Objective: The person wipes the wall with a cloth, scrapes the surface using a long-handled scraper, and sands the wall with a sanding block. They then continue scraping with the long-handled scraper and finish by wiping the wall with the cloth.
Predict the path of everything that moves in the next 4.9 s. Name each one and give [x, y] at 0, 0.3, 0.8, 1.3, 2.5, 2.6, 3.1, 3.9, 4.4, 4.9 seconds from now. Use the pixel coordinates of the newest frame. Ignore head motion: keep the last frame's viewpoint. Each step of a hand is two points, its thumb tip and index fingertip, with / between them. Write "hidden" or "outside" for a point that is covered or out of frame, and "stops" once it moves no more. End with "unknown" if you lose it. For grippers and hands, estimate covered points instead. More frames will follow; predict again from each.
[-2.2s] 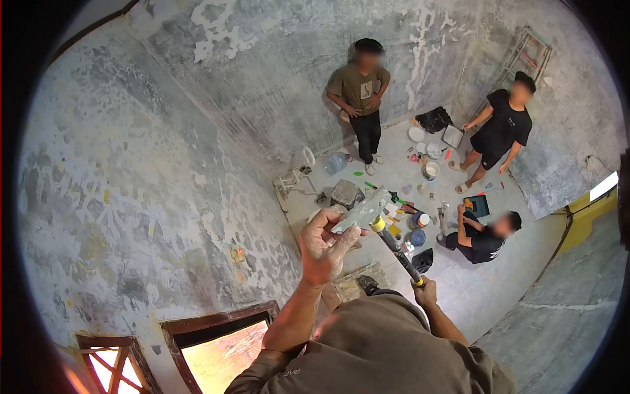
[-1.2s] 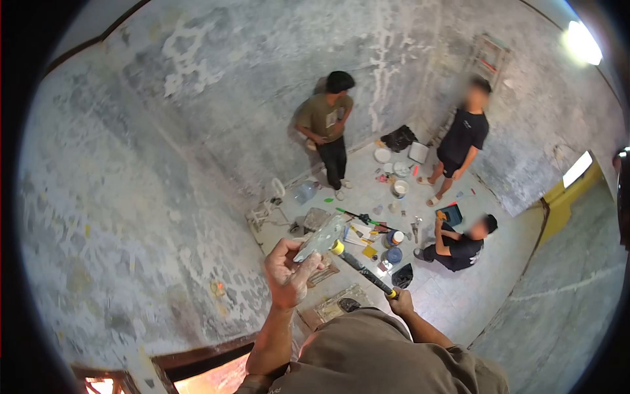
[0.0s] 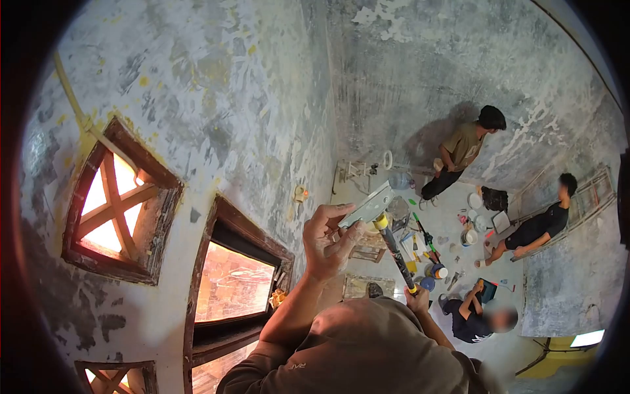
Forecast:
long scraper with black shaft and yellow collars: [396, 253] [380, 260] [328, 247] [241, 85] outside outside outside [242, 50] [277, 269] [224, 260]
left hand: [359, 226]/[349, 208] [334, 236]/[322, 208] [264, 228]/[255, 212] [141, 224]/[95, 198] [173, 329]/[150, 372] [166, 331]/[149, 368] [166, 320]/[149, 372] [173, 332]/[155, 370] [188, 274]/[195, 250] [222, 257]/[231, 255]
right hand: [405, 289]/[411, 293] [396, 292]/[403, 295] [357, 282]/[363, 266] [286, 139]/[283, 125] outside outside outside [280, 91]/[281, 97] [313, 256]/[328, 273] [269, 209]/[242, 192]

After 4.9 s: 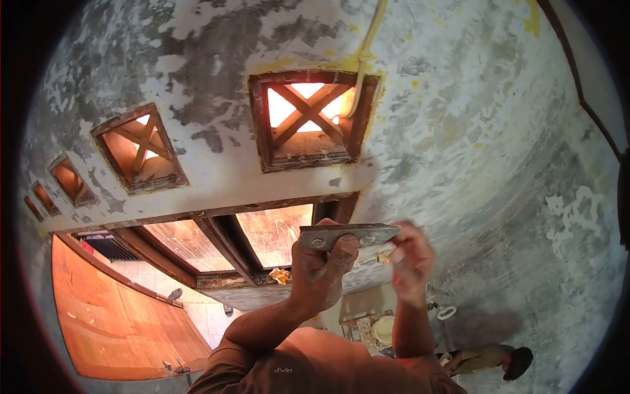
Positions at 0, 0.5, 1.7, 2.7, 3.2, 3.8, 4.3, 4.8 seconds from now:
long scraper with black shaft and yellow collars: [346, 239] [345, 244] [332, 253] [305, 252] [242, 267] [263, 272] [401, 204] [499, 84]
left hand: [351, 237]/[351, 242] [345, 245]/[344, 254] [347, 255]/[347, 255] [324, 252]/[328, 251] [309, 256]/[311, 248] [329, 265]/[325, 256] [402, 48]/[454, 54] [496, 99]/[489, 39]
right hand: [395, 253]/[394, 225] [369, 249]/[370, 230] [350, 244]/[357, 240] [324, 241]/[327, 236] [301, 252]/[305, 235] [329, 264]/[355, 247] [371, 307]/[359, 298] [478, 210]/[499, 181]

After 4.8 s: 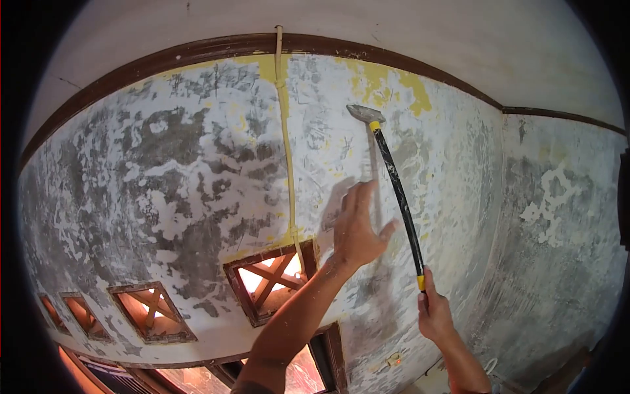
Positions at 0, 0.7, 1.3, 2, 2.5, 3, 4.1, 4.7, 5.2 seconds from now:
long scraper with black shaft and yellow collars: [399, 195] [418, 181] [421, 174] [418, 161] [408, 315] outside outside outside outside
left hand: [391, 218]/[366, 178] [419, 193]/[418, 191] [427, 184]/[423, 184] [422, 172]/[420, 172] [414, 336]/[425, 325] [343, 359]/[355, 367] outside outside outside
right hand: [422, 297]/[429, 268] [452, 273]/[456, 241] [455, 268]/[461, 234] [447, 252]/[453, 221] [412, 388]/[418, 391] outside outside unknown

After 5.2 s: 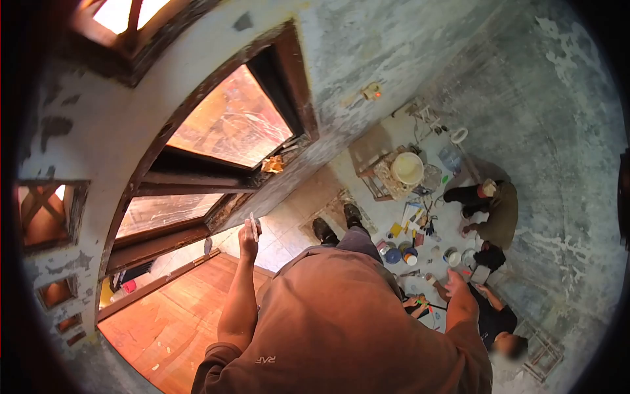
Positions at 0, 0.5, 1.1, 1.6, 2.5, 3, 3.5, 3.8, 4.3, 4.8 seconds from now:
long scraper with black shaft and yellow collars: [254, 231] [289, 223] [322, 172] [360, 189] [391, 204] [418, 210] [419, 256] [425, 263] [440, 242] [436, 238]
left hand: [245, 219]/[257, 233] [284, 208]/[287, 224] [315, 150]/[327, 168] [276, 264]/[272, 271] [277, 231]/[277, 234] [320, 283]/[319, 286] [255, 261]/[256, 263] [264, 260]/[264, 262] [270, 262]/[269, 264] [275, 254]/[274, 256]
right hand: [447, 268]/[449, 275] [432, 260]/[433, 252] [375, 222]/[383, 194] [423, 279]/[425, 282] [400, 224]/[399, 214] [406, 208]/[402, 204] [406, 249]/[410, 253] [414, 250]/[416, 258] [462, 228]/[440, 228] [444, 224]/[443, 228]

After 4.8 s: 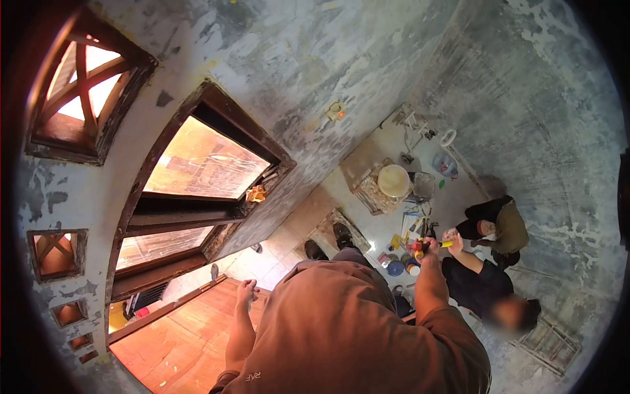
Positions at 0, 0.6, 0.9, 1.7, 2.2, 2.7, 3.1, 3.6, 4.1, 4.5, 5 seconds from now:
long scraper with black shaft and yellow collars: [418, 252] [423, 253] [417, 262] [431, 159] [387, 115] [420, 253] [425, 262] [431, 272] [435, 280] [431, 289] [432, 294]
red-necked scraper with yellow grip: [431, 245] [427, 256] [422, 267] [369, 270] [266, 336] [240, 224] [215, 237] [187, 219] [224, 206] [231, 204] [247, 202]
left hand: [255, 279]/[255, 281] [259, 289]/[261, 291] [253, 286]/[254, 287] [253, 255]/[254, 255] [349, 242]/[348, 207] [266, 213]/[265, 207] [235, 233]/[232, 219] [205, 223]/[199, 207] [217, 230]/[209, 230] [224, 228]/[216, 228] [235, 227]/[232, 217]
right hand: [426, 237]/[425, 241] [431, 241]/[431, 245] [426, 252]/[424, 256] [410, 209]/[411, 215] [356, 204]/[361, 212] [411, 213]/[413, 216] [395, 134]/[400, 133] [374, 103]/[379, 99] [419, 320]/[423, 317] [429, 314]/[432, 313] [433, 303]/[430, 307]

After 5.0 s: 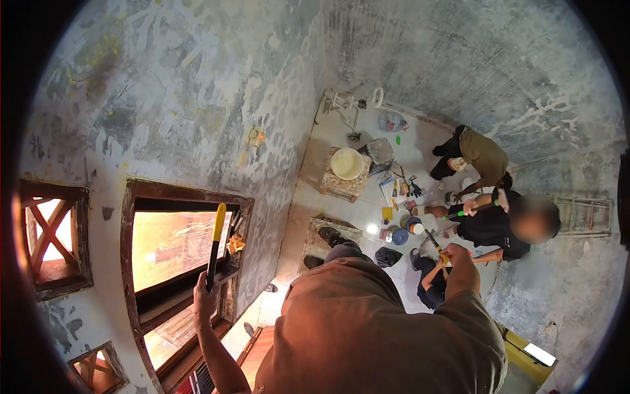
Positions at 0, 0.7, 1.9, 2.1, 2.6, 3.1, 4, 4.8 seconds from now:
long scraper with black shaft and yellow collars: [434, 243] [310, 197] hidden hidden hidden hidden hidden hidden
red-necked scraper with yellow grip: [214, 256] [343, 224] [441, 242] hidden hidden hidden hidden hidden
long scraper with green and black pole: [471, 210] [471, 210] [112, 258] [91, 348] hidden hidden hidden hidden
left hand: [217, 282]/[211, 275] [325, 246]/[322, 229] [168, 171]/[177, 191] [143, 200]/[151, 214] [99, 237]/[111, 247] unknown
right hand: [440, 250]/[439, 255] [335, 215]/[329, 227] [429, 226]/[424, 225] [412, 202]/[407, 202] [397, 188]/[396, 187] [304, 231]/[306, 227] [304, 207]/[319, 194] [366, 191]/[366, 172]

